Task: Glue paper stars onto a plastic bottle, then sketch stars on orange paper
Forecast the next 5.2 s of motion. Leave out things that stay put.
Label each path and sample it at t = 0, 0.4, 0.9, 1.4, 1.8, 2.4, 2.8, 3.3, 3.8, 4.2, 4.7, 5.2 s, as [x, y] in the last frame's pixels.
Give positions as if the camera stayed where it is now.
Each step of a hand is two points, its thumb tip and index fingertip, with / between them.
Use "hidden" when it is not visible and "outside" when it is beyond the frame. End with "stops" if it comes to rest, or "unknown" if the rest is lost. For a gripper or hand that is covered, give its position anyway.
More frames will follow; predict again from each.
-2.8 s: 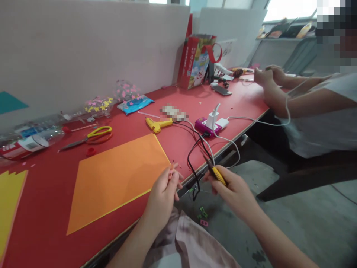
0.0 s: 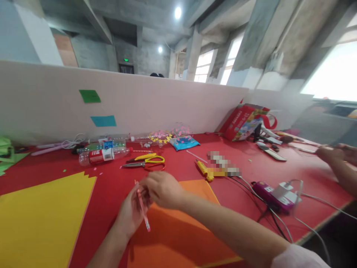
pink pencil: hidden [155, 217] [173, 194] [191, 178] [188, 193] [185, 197] [186, 197] [190, 196] [192, 197] [191, 191] [180, 185] [184, 185]
right hand: [145, 188]/[141, 186] [150, 214]/[152, 213] [167, 190]/[163, 187] [184, 181]/[181, 176] [185, 196]/[180, 187] [186, 199]/[178, 191] [188, 199]/[178, 190] [187, 195]/[180, 189] [187, 193]/[183, 189] [181, 187]/[181, 189] [166, 185]/[169, 192] [169, 186]/[170, 187]

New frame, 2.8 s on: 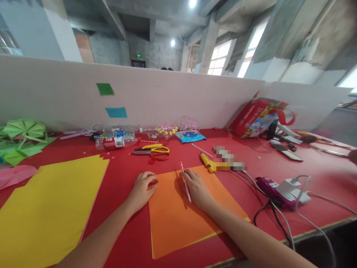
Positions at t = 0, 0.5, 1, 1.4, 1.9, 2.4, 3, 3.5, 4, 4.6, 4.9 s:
pink pencil: [186, 183] [189, 182] [191, 183] [191, 177] [181, 170] [184, 171] [183, 174] [184, 168] [185, 181] [184, 177] [184, 175]
left hand: [154, 184]/[158, 184] [155, 185]/[158, 184] [154, 187]/[159, 184] [185, 213]/[184, 205] [165, 210]/[166, 200] [170, 211]/[169, 196] [170, 209]/[171, 196] [172, 211]/[170, 197] [171, 211]/[169, 197] [173, 212]/[170, 199] [173, 213]/[169, 199]
right hand: [188, 185]/[179, 177] [187, 181]/[181, 175] [187, 179]/[184, 176] [181, 173]/[182, 174] [167, 170]/[170, 176] [170, 171]/[171, 172] [167, 180]/[169, 180] [169, 169]/[171, 175] [166, 183]/[166, 182] stops

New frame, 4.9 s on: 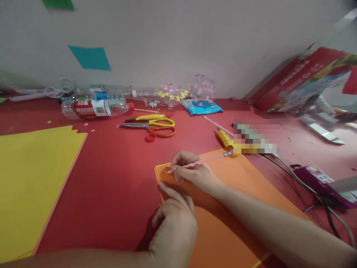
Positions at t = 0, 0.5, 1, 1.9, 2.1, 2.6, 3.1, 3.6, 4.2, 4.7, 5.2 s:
pink pencil: [200, 162] [201, 166] [200, 167] [200, 168] [201, 168] [202, 168] [204, 168] [205, 166] [207, 173] [205, 166] [204, 167]
left hand: [179, 210]/[173, 189] [185, 211]/[176, 189] [188, 209]/[177, 190] [188, 209]/[177, 190] [187, 209]/[177, 192] [187, 208]/[177, 191] [186, 209]/[178, 190] [187, 210]/[178, 192] [181, 207]/[174, 195] [187, 207]/[176, 193] [187, 208]/[178, 193]
right hand: [172, 170]/[174, 171] [171, 175]/[175, 176] [171, 174]/[176, 175] [171, 177]/[175, 177] [172, 174]/[175, 176] [174, 171]/[175, 172] [175, 171]/[177, 173] [176, 174]/[180, 175] [174, 174]/[175, 172] [178, 175]/[180, 176] [177, 175]/[179, 177]

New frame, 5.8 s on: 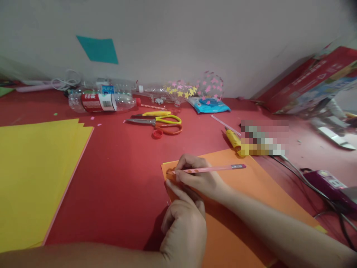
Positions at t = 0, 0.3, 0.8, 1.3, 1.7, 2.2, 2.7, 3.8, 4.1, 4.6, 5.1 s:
pink pencil: [210, 169] [207, 170] [212, 170] [217, 169] [218, 169] [216, 175] [214, 177] [217, 155] [217, 169] [214, 173] [213, 172]
orange paper with yellow sheet underneath: [233, 206] [233, 206] [233, 206] [233, 206] [233, 206] [233, 206] [233, 206] [224, 202] [226, 200] stops
left hand: [188, 209]/[186, 191] [186, 212]/[186, 194] [189, 208]/[184, 190] [192, 207]/[184, 191] [193, 207]/[184, 190] [190, 208]/[185, 188] [190, 208]/[184, 188] [182, 209]/[181, 186] [186, 213]/[183, 188] [192, 214]/[182, 195] [191, 214]/[182, 197]
right hand: [177, 174]/[180, 175] [175, 174]/[177, 175] [180, 171]/[183, 173] [185, 170]/[187, 172] [186, 169]/[188, 172] [182, 177]/[185, 178] [180, 179]/[184, 181] [189, 154]/[193, 157] [183, 176]/[185, 174] [179, 180]/[185, 181] [180, 176]/[184, 178]

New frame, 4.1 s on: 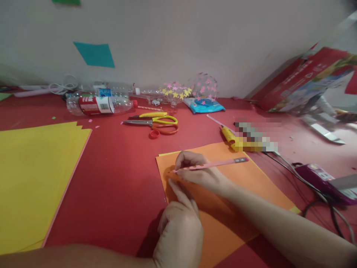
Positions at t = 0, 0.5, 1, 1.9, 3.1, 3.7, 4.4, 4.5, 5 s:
pink pencil: [210, 165] [208, 169] [208, 168] [213, 168] [205, 172] [212, 173] [214, 177] [213, 177] [211, 179]
left hand: [183, 209]/[180, 185] [189, 210]/[179, 192] stops
right hand: [179, 173]/[181, 171] [176, 177]/[181, 178] [176, 173]/[180, 175] [181, 175]/[185, 175] [173, 175]/[176, 177] [179, 173]/[182, 176] [180, 178]/[183, 179] [180, 180]/[183, 180] [179, 182]/[180, 183]

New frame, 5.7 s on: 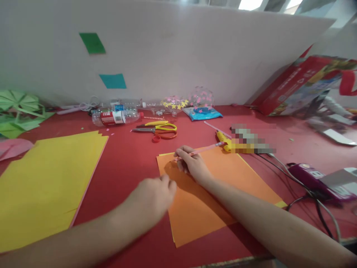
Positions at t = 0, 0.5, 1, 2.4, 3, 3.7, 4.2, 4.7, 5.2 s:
pink pencil: [201, 150] [202, 156] [197, 167] [197, 169] [199, 168] [200, 169] [196, 173] [200, 173] [202, 172]
left hand: [158, 187]/[164, 186] [162, 179]/[159, 161] [161, 178]/[158, 159] stops
right hand: [176, 149]/[176, 157] [175, 161]/[176, 159] [173, 174]/[175, 174] [171, 173]/[175, 175] [175, 174]/[178, 174] [175, 177]/[178, 177] [170, 176]/[173, 178] [174, 176]/[176, 176] [177, 174]/[180, 175]

